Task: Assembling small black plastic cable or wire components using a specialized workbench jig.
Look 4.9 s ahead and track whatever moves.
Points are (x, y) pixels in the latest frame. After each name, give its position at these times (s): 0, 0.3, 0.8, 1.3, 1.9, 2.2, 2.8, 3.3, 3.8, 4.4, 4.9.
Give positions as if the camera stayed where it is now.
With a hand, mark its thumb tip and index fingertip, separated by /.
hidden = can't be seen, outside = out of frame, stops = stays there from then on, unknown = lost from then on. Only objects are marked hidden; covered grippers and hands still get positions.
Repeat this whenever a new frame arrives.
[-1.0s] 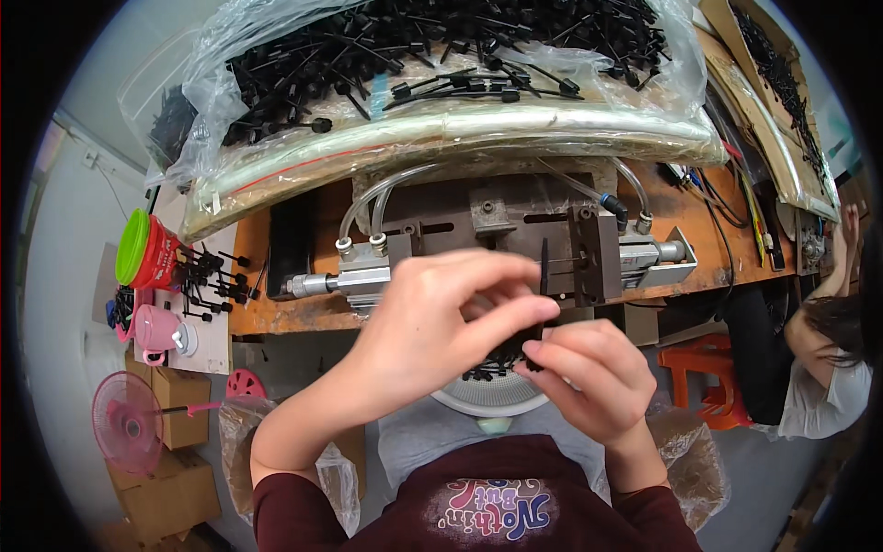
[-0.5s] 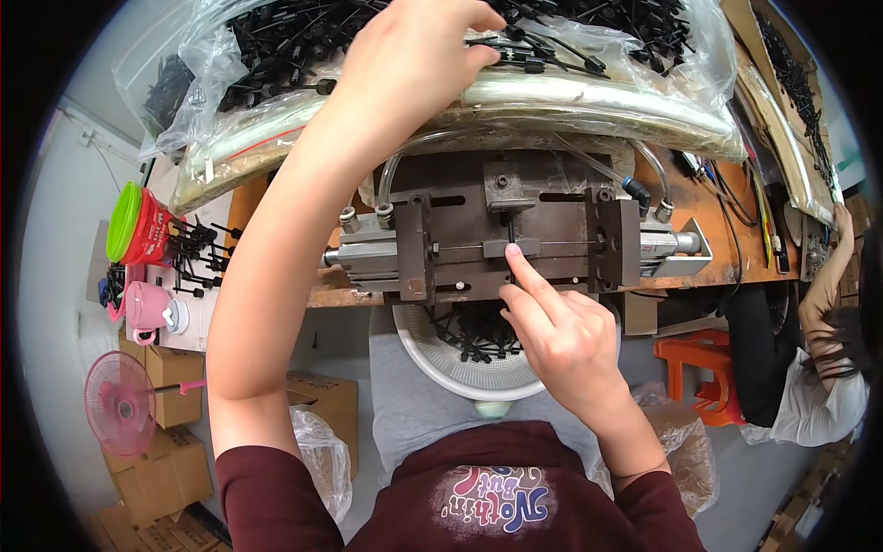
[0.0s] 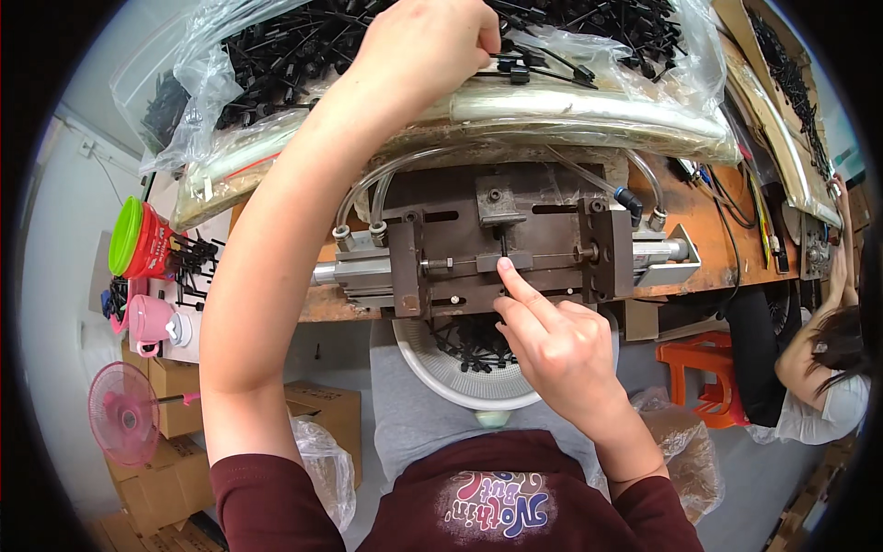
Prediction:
black plastic stem with cap: (505, 57) (458, 22) (503, 252) (508, 257) (506, 253) (506, 254) hidden hidden hidden hidden hidden
bunch of black plastic stems: hidden hidden hidden hidden (633, 10) (648, 207) (643, 285) (635, 314) (637, 317) (622, 343) (603, 327)
left hand: (470, 56)/(480, 42) (434, 31)/(429, 17) (512, 360)/(531, 318) (512, 336)/(514, 315) (507, 334)/(511, 303) (483, 320)/(455, 214) (513, 340)/(511, 319) (525, 344)/(526, 305) (509, 349)/(509, 323) (512, 330)/(509, 306) (542, 393)/(540, 355)
right hand: (520, 328)/(516, 312) (511, 333)/(519, 295) (455, 69)/(438, 52) (489, 42)/(496, 27) outside (680, 186)/(649, 170) (650, 283)/(647, 261) (624, 315)/(631, 291) (603, 326)/(625, 290) (589, 328)/(604, 316) (565, 333)/(564, 314)

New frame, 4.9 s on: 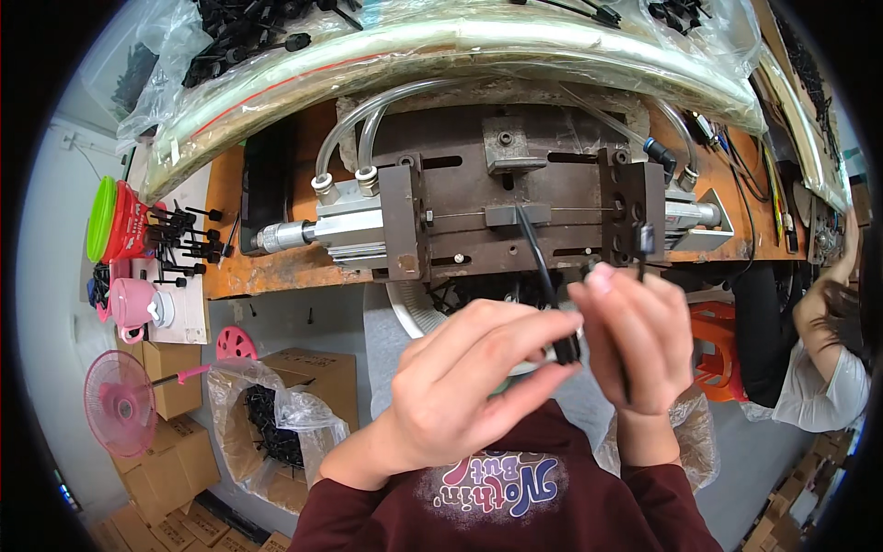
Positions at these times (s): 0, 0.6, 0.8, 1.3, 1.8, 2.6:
bunch of black plastic stems: (635, 297) (672, 320) (656, 329) hidden hidden hidden
black plastic stem with cap: (546, 283) (517, 210) (518, 211) hidden hidden hidden
black plastic stem with cap: hidden hidden hidden (519, 240) (518, 208) hidden
black plastic stem with cap: hidden hidden hidden (624, 303) (637, 315) (506, 210)
left hand: (562, 370)/(565, 328) (519, 296)/(524, 267) (518, 304)/(521, 271) (523, 321)/(527, 292) (524, 296)/(523, 268) (510, 302)/(515, 277)
right hand: (588, 301)/(593, 279) (641, 333)/(664, 306) (631, 326)/(646, 316) (618, 314)/(620, 275) (631, 323)/(630, 279) (564, 7)/outside

